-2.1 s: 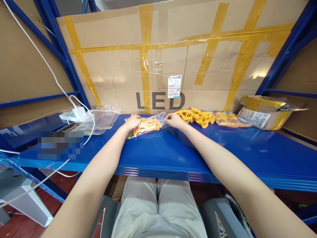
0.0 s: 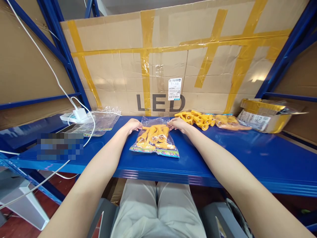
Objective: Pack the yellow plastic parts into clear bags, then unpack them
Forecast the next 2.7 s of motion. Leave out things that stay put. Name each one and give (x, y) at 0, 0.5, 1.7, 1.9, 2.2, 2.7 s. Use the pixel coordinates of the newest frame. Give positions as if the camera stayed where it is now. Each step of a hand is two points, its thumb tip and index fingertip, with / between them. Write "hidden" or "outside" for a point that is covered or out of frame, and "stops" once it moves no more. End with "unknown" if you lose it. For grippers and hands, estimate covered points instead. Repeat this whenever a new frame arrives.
left hand: (144, 126)/(142, 125) (147, 125)/(143, 125) (143, 127)/(143, 126) (141, 127)/(142, 127) (137, 126)/(141, 128) (139, 124)/(142, 127)
right hand: (166, 124)/(169, 124) (164, 124)/(165, 123) (173, 128)/(170, 126) (173, 128)/(170, 127) (173, 128)/(170, 128) (163, 124)/(170, 129)

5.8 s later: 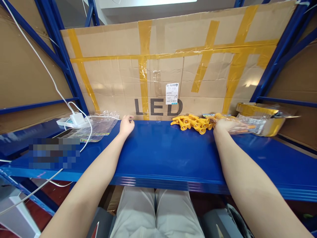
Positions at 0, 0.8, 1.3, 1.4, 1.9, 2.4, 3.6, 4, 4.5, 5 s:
clear plastic bag with colorful header: (99, 126) (99, 126) (99, 126) (99, 126) (99, 126) (100, 127) (123, 117) (143, 125) stops
left hand: (131, 121)/(134, 119) (129, 129)/(120, 122) (123, 130)/(112, 126) (123, 129)/(112, 126) (122, 129)/(112, 127) (122, 130)/(114, 128) (135, 126)/(136, 119) (137, 132)/(147, 132) (143, 132)/(147, 129) (143, 131)/(143, 128)

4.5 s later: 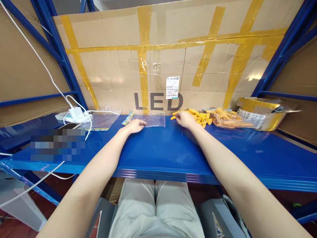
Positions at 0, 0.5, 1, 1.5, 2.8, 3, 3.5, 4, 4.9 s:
clear plastic bag with colorful header: (145, 120) (144, 120) (142, 119) (138, 120) (132, 121) (133, 120) (139, 122) (145, 123) (152, 122)
yellow plastic part: hidden (178, 118) (178, 118) (168, 121) (159, 125) (159, 125) (159, 124) (154, 126) (157, 123)
left hand: (142, 127)/(147, 124) (143, 126)/(143, 123) (142, 125)/(142, 123) (138, 125)/(138, 126) (148, 126)/(141, 124) (147, 127)/(144, 127) (152, 127)/(152, 129) (130, 120)/(126, 118) (136, 125)/(138, 124)
right hand: (178, 118)/(176, 119) (179, 121)/(179, 119) (176, 121)/(178, 116) (172, 124)/(170, 121) (165, 129)/(165, 127) (164, 129)/(165, 127) (162, 127)/(163, 125) (159, 129)/(160, 128) (161, 126)/(162, 126)

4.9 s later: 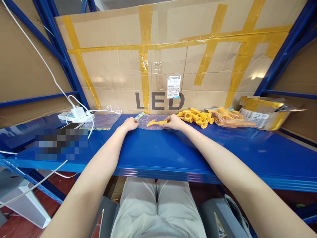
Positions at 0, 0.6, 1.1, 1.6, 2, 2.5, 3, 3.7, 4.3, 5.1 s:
clear plastic bag with colorful header: (153, 122) (158, 124) (156, 123) (157, 124) (158, 123) (158, 123) (158, 124) (158, 124) (158, 124) (143, 122)
yellow plastic part: (158, 123) (153, 124) (150, 125) (150, 124) (153, 121) (151, 123) (150, 125) (148, 125) (150, 125) (138, 126)
left hand: (138, 124)/(140, 124) (140, 122)/(142, 120) (134, 122)/(137, 120) (135, 125)/(138, 120) (138, 124)/(134, 119) (139, 126)/(136, 120) (139, 126)/(137, 120) (138, 125)/(136, 120) (145, 126)/(148, 123) (137, 120)/(138, 121)
right hand: (162, 126)/(164, 126) (157, 129)/(159, 128) (156, 130)/(156, 126) (156, 128)/(156, 126) (158, 126)/(158, 124) (160, 127)/(157, 123) (157, 128)/(155, 123) (156, 129)/(155, 124) (159, 129)/(155, 123) (185, 118)/(185, 114)

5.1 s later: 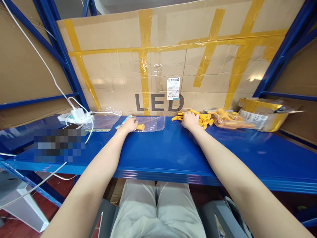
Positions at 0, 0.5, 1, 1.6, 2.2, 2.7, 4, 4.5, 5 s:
clear plastic bag with colorful header: (143, 124) (141, 123) (140, 123) (141, 123) (153, 126) (155, 127) (156, 127) (156, 128) hidden
yellow plastic part: (138, 127) (137, 127) (136, 126) (138, 126) (147, 130) (149, 131) (149, 132) (149, 131) hidden
yellow plastic part: (186, 114) (183, 113) (163, 120) (166, 123) (157, 125) (156, 123) (155, 124) (152, 124) hidden
left hand: (137, 121)/(138, 122) (135, 121)/(136, 126) (134, 121)/(135, 125) (136, 121)/(137, 121) (148, 123)/(146, 121) (150, 124)/(150, 120) (151, 124)/(151, 120) (150, 124)/(148, 120) unknown
right hand: (184, 119)/(184, 116) (185, 114)/(184, 112) (168, 123)/(167, 119) (171, 127)/(172, 125) (160, 128)/(163, 128) (159, 126)/(159, 120) (157, 128)/(157, 124) (158, 127)/(157, 122) (181, 117)/(179, 115)

